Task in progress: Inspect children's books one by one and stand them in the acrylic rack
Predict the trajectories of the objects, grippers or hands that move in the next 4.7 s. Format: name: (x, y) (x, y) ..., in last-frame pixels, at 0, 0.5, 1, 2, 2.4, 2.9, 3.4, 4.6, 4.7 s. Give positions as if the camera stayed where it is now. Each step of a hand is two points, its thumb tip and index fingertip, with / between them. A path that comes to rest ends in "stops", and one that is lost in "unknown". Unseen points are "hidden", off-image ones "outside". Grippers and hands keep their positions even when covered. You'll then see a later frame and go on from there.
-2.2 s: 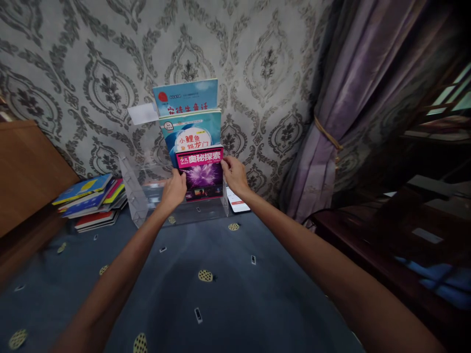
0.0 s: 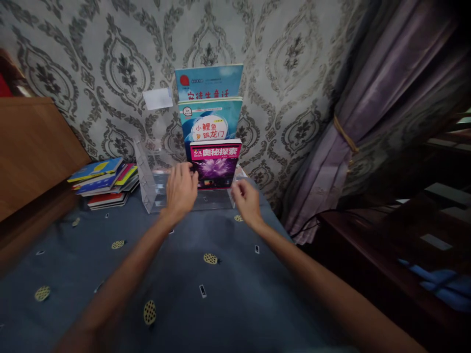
small blue book with yellow heart: (96, 169) (96, 169) (96, 169) (96, 169) (99, 179) (119, 249) (165, 259) (179, 251) (179, 250)
right hand: (230, 185)/(225, 191) (133, 276)/(140, 277) (137, 271)/(137, 277) (138, 270)/(140, 276) (138, 268)/(139, 275) (155, 238)/(153, 235) (178, 248)/(173, 244) (203, 222)/(193, 215) (204, 221)/(194, 214)

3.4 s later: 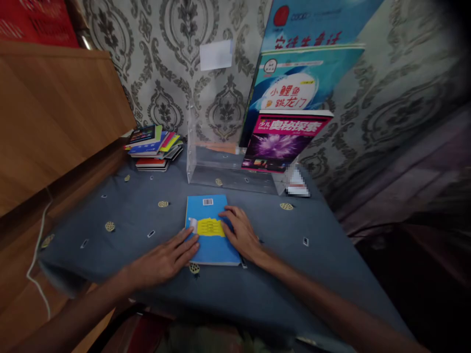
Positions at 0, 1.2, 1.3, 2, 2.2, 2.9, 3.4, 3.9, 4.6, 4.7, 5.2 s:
small blue book with yellow heart: (210, 227) (221, 223) (222, 222) (221, 224) (221, 223) (216, 223) (210, 215) stops
left hand: (181, 257)/(202, 248) (224, 206)/(235, 200) (230, 206)/(242, 201) (231, 214)/(244, 210) (230, 218)/(244, 214) (230, 218)/(228, 214) (234, 223)/(233, 216) (234, 224)/(234, 213) (231, 220)/(230, 215) stops
right hand: (222, 221)/(216, 216) (245, 202)/(236, 193) (246, 202)/(236, 193) (242, 204)/(235, 197) (242, 204)/(236, 197) (248, 203)/(241, 198) stops

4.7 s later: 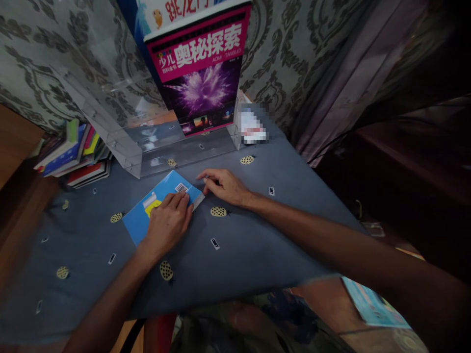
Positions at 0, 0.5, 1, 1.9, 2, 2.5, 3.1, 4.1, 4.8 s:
small blue book with yellow heart: (162, 211) (163, 211) (159, 212) (172, 204) (172, 202) (170, 199) (168, 201) stops
left hand: (191, 205)/(190, 198) (190, 205)/(190, 198) (193, 207)/(190, 198) (162, 191)/(158, 186) (162, 190)/(158, 184) (184, 216)/(187, 205) (192, 229)/(192, 216) (189, 227)/(193, 216) (193, 234)/(193, 216)
right hand: (205, 180)/(193, 180) (204, 178)/(195, 178) (197, 198)/(191, 199) (186, 181)/(178, 174) (186, 180)/(178, 173) (185, 180)/(179, 172) (190, 197)/(180, 194) (191, 212)/(184, 198) (196, 223)/(182, 199)

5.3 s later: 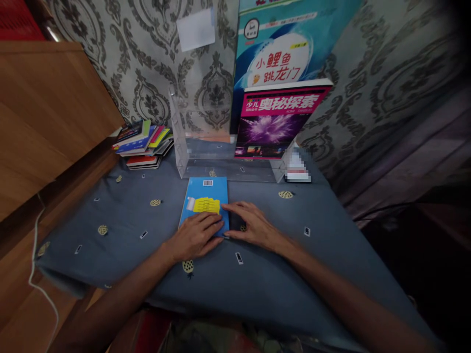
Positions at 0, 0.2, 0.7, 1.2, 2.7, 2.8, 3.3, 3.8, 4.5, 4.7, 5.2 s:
small blue book with yellow heart: (205, 205) (205, 205) (205, 204) (205, 205) (206, 205) (206, 205) (207, 207) (210, 253) (209, 270) (211, 265) (211, 217)
left hand: (222, 239)/(225, 224) (222, 239)/(226, 224) (222, 238)/(226, 224) (223, 238)/(226, 224) (212, 222)/(214, 212) (211, 222)/(214, 212) (214, 230)/(214, 211) (211, 321)/(219, 258) (199, 335)/(219, 293) (200, 324)/(214, 283) (178, 212)/(184, 193)
right hand: (224, 233)/(219, 207) (224, 233)/(219, 207) (224, 233)/(218, 207) (224, 234)/(219, 208) (220, 212)/(217, 195) (218, 204)/(217, 188) (217, 200)/(216, 186) (226, 246)/(221, 220) (246, 276)/(230, 245) (241, 260)/(229, 238) (235, 231)/(236, 239)

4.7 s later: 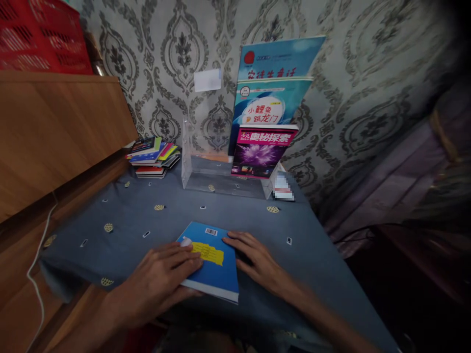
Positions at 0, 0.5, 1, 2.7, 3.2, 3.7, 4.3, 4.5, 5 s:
small blue book with yellow heart: (208, 257) (211, 216) (220, 206) (218, 219) (216, 221) (196, 220) (194, 219) (196, 216) (197, 215)
left hand: (199, 290)/(211, 261) (188, 204)/(191, 194) (197, 181)/(209, 188) (244, 66)/(266, 80) (202, 195)/(204, 198) (205, 202)/(209, 201) (220, 221)/(223, 211) (224, 227)/(227, 215) (224, 221)/(225, 217)
right hand: (233, 260)/(223, 240) (229, 231)/(230, 240) (231, 220)/(229, 229) (162, 214)/(146, 227) (238, 209)/(235, 207) (213, 233)/(207, 232) (235, 211)/(228, 208) stops

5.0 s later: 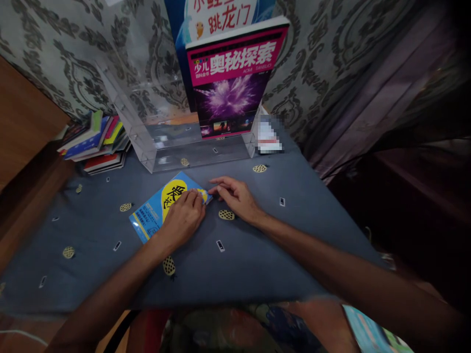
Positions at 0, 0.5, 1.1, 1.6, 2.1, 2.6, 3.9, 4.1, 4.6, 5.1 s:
small blue book with yellow heart: (170, 207) (170, 207) (166, 215) (163, 207) (164, 202) (163, 200) (160, 200) (160, 199) (161, 199) (179, 213)
left hand: (204, 204)/(204, 198) (204, 203)/(203, 198) (183, 200)/(180, 189) (164, 188)/(158, 187) (164, 185)/(160, 185) (165, 186)/(162, 184) (169, 226)/(177, 216) (168, 226)/(177, 216) (162, 218)/(167, 209) (173, 211)/(177, 199)
right hand: (216, 188)/(207, 184) (216, 187)/(208, 183) (202, 197)/(193, 196) (182, 187)/(174, 183) (180, 182)/(173, 180) (180, 212)/(169, 212) (183, 209)/(173, 213) (182, 210)/(174, 212) (182, 213)/(173, 214) (175, 264)/(173, 259)

